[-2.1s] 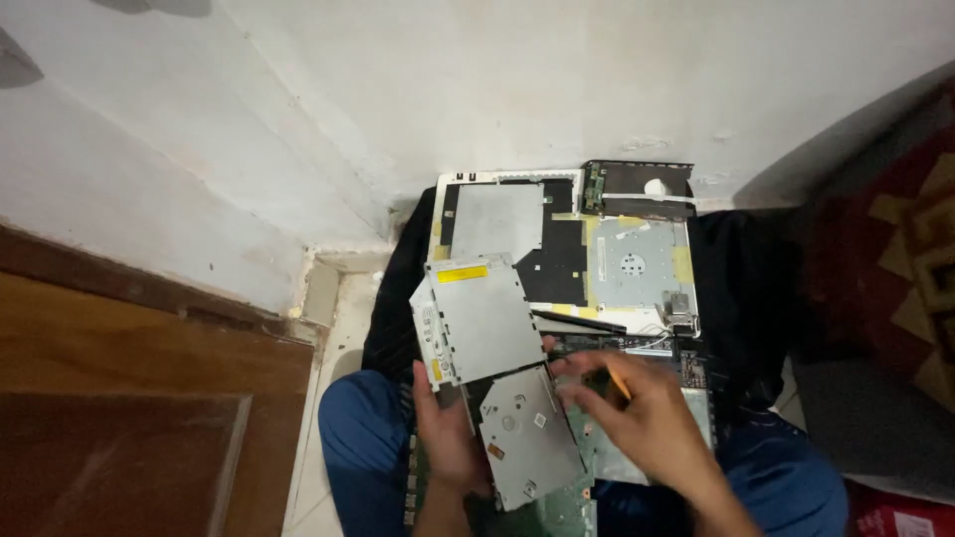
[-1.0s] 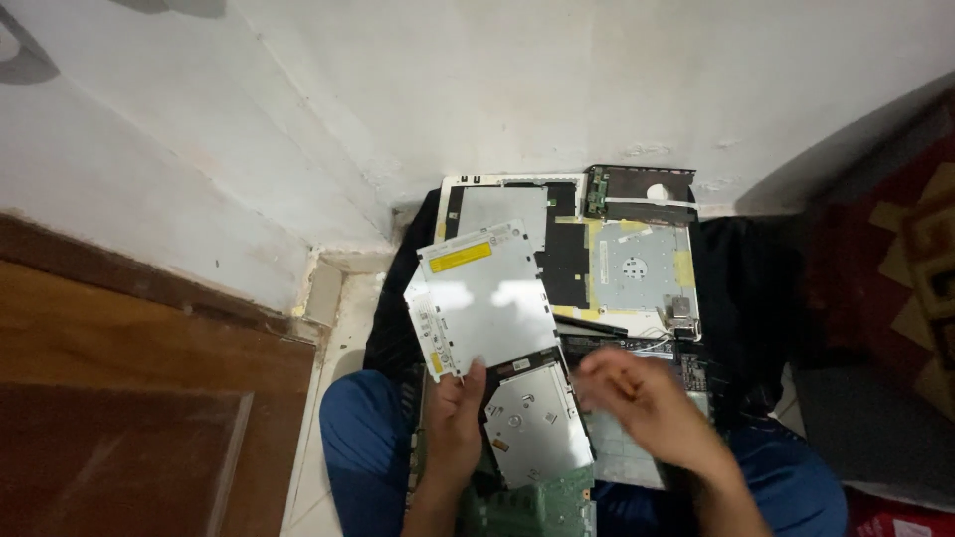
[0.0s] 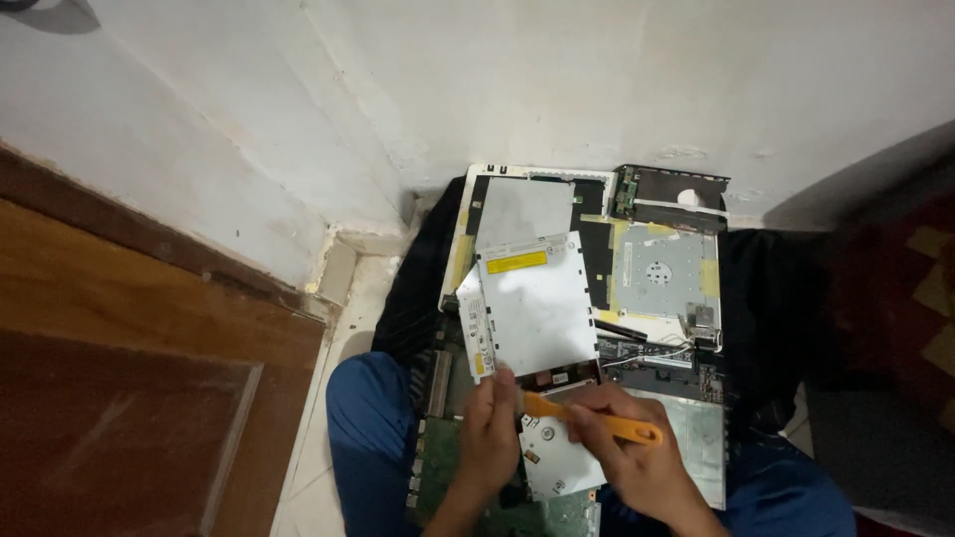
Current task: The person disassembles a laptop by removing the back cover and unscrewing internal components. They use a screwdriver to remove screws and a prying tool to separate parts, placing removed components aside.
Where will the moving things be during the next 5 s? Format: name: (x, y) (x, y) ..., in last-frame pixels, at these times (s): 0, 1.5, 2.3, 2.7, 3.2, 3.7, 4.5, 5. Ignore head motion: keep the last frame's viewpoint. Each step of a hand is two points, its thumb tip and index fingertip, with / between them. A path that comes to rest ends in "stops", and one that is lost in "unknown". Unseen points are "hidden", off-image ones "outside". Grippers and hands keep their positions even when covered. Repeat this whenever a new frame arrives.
silver optical drive with yellow label: (537, 367) (506, 351) (489, 340) (472, 330) (504, 348) (530, 354) (617, 398) (577, 399)
small orange brush: (588, 419) (653, 381) (641, 410) (625, 419) (574, 427) (606, 410) (647, 448) (762, 388)
left hand: (504, 370)/(519, 404) (470, 361)/(480, 350) (453, 355)/(475, 356) (435, 350)/(464, 355) (470, 364)/(497, 362) (501, 374)/(524, 396) (575, 422)/(575, 458) (539, 398)/(538, 449)
right hand: (578, 408)/(567, 419) (639, 377)/(626, 376) (619, 400)/(623, 426) (599, 412)/(600, 432) (554, 422)/(544, 430) (598, 399)/(585, 399) (626, 442)/(614, 449) (750, 381)/(735, 355)

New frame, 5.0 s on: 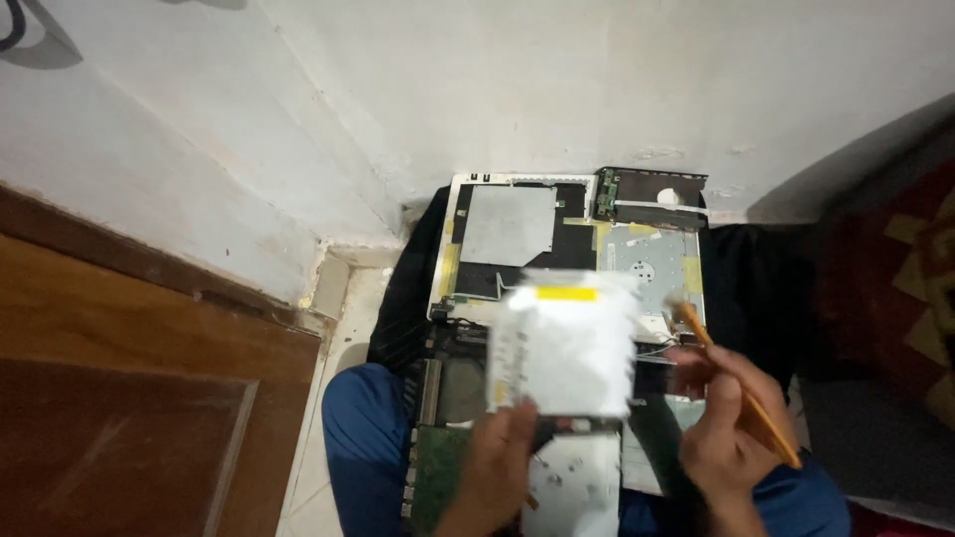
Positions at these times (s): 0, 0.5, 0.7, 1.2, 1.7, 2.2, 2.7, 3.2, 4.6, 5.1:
silver optical drive with yellow label: (566, 403) (477, 351) (485, 344) (486, 346) (469, 342) (445, 389) (464, 389) (474, 397) (478, 428) (478, 428)
small orange brush: (734, 383) (597, 408) (598, 408) (570, 420) (621, 352) (656, 271) (639, 263) stops
left hand: (528, 403)/(530, 454) (442, 392)/(467, 400) (471, 377)/(482, 370) (508, 430)/(526, 376) (447, 374)/(452, 346) (407, 406)/(401, 368) (420, 414)/(421, 373) (410, 415)/(438, 369) (323, 480)/(347, 457) unknown
right hand: (727, 376)/(713, 351) (562, 406)/(555, 396) (566, 416)/(574, 400) (552, 422)/(549, 416) (600, 353)/(592, 332) (655, 293)/(654, 257) (542, 405)/(542, 362) (533, 454)/(522, 437) (591, 346)/(594, 326) (605, 327)/(608, 317)

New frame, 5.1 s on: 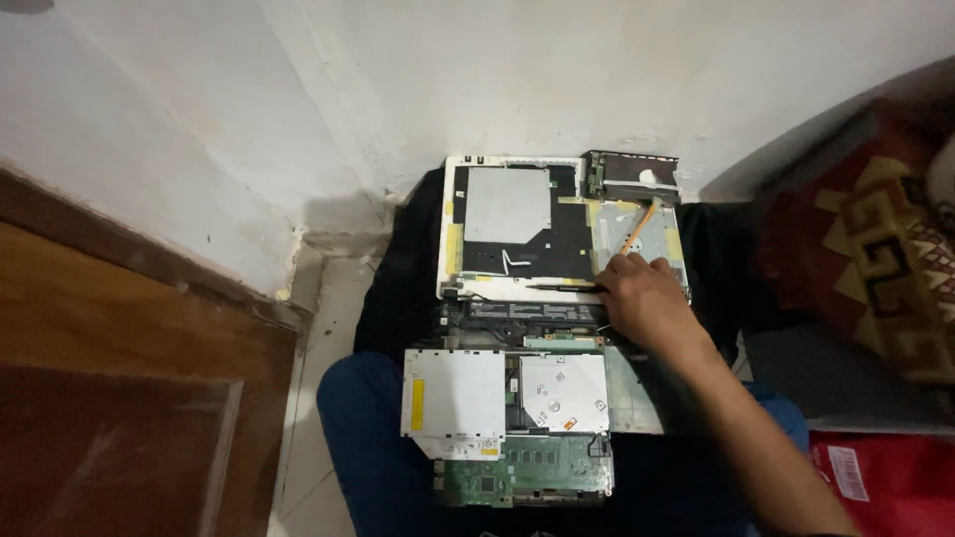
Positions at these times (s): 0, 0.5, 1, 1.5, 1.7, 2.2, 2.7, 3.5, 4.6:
black tweezers: (575, 289) (574, 287) (622, 304) (609, 334) (616, 342) (603, 348) (607, 467) (598, 477) (557, 369)
right hand: (602, 299)/(602, 291) (597, 299)/(598, 286) (652, 298)/(653, 294) (633, 303)/(629, 322) (644, 321)/(638, 333) (623, 353)/(627, 351) (629, 498)/(624, 483) (622, 513)/(612, 510) (587, 387)/(594, 380)

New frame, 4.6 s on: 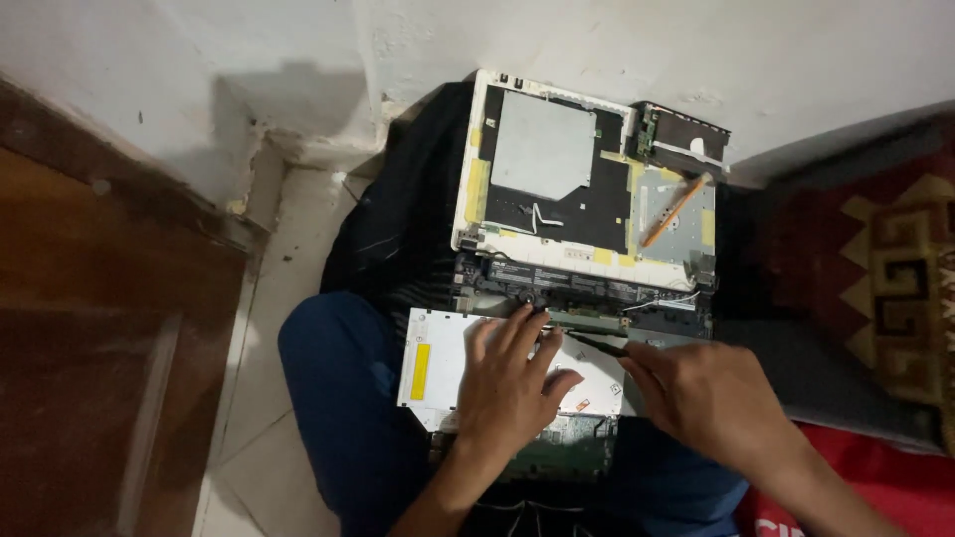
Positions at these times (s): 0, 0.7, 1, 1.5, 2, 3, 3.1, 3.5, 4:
black tweezers: (606, 348) (603, 334) (596, 335) (595, 328) (595, 329) (597, 333) (597, 323) (579, 330) (588, 327)
right hand: (626, 368)/(629, 359) (618, 338)/(652, 360) (648, 348)/(643, 358) (614, 329)/(647, 358) (615, 358)/(625, 361) (639, 333)/(633, 356) (626, 320)/(620, 324) (602, 342)/(626, 348) (598, 320)/(639, 327)

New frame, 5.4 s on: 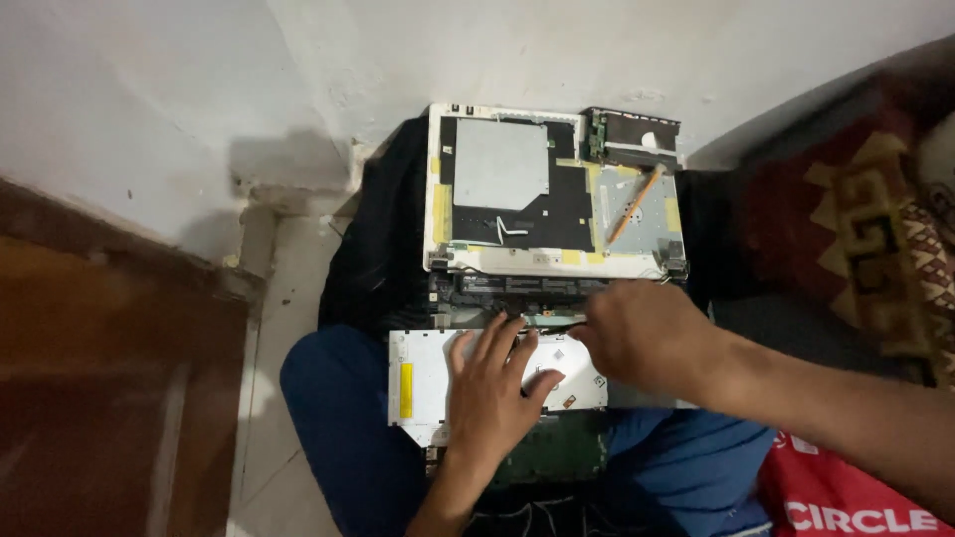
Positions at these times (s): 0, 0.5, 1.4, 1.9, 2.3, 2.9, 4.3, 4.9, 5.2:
black tweezers: (563, 328) (542, 330) (531, 327) (528, 328) (529, 330) (555, 323) (535, 336) stops
left hand: (558, 372)/(534, 335) (556, 370)/(531, 333) (561, 333)/(561, 328) (559, 333)/(557, 322) (558, 331)/(561, 326) (557, 323)/(561, 321) (563, 330)/(568, 330) (561, 329)/(560, 333) (558, 328)/(564, 318)
right hand: (572, 331)/(614, 336) (561, 357)/(585, 349) (565, 321)/(599, 325) (562, 320)/(592, 327) (558, 319)/(590, 327) (562, 304)/(591, 302) (569, 327)/(582, 321) (569, 324)/(588, 319) (577, 327)/(584, 314)

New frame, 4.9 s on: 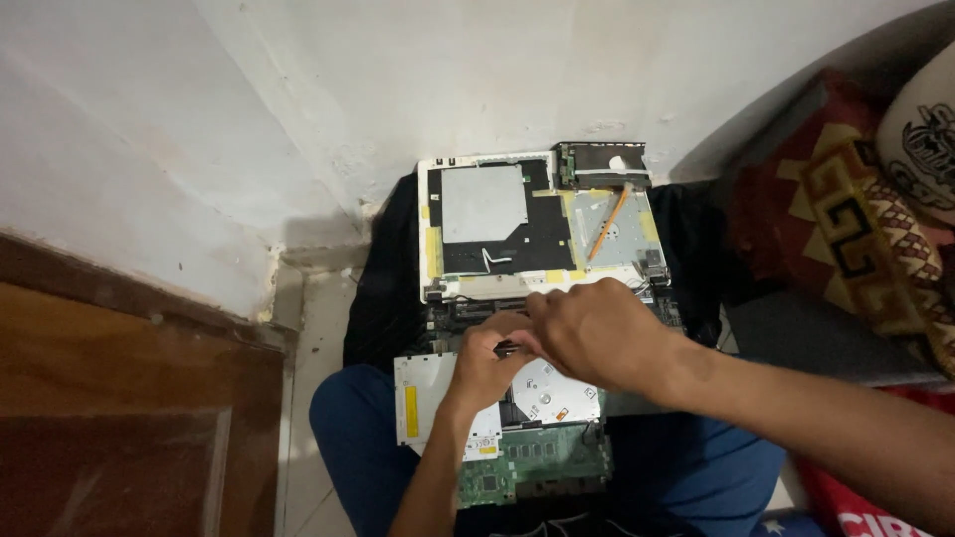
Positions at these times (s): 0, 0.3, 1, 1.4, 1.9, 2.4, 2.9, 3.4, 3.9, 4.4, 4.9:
black tweezers: (510, 346) (517, 347) (516, 346) (513, 348) (518, 347) (521, 345) (542, 335) stops
left hand: (541, 342)/(541, 346) (540, 342)/(545, 332) (542, 343)/(543, 336) (542, 344)/(545, 340) (543, 342)/(544, 328) (540, 341)/(545, 328) (520, 351)/(539, 310) (529, 358)/(549, 318) (536, 361)/(550, 320) stops
right hand: (538, 333)/(557, 328) (548, 336)/(555, 325) (538, 341)/(544, 328) (536, 339)/(539, 327) (529, 344)/(532, 324) (543, 336)/(549, 336) (554, 313)/(563, 321) (556, 316)/(563, 326) (555, 319)/(563, 326) (560, 319)/(560, 329) (557, 320)/(563, 335)

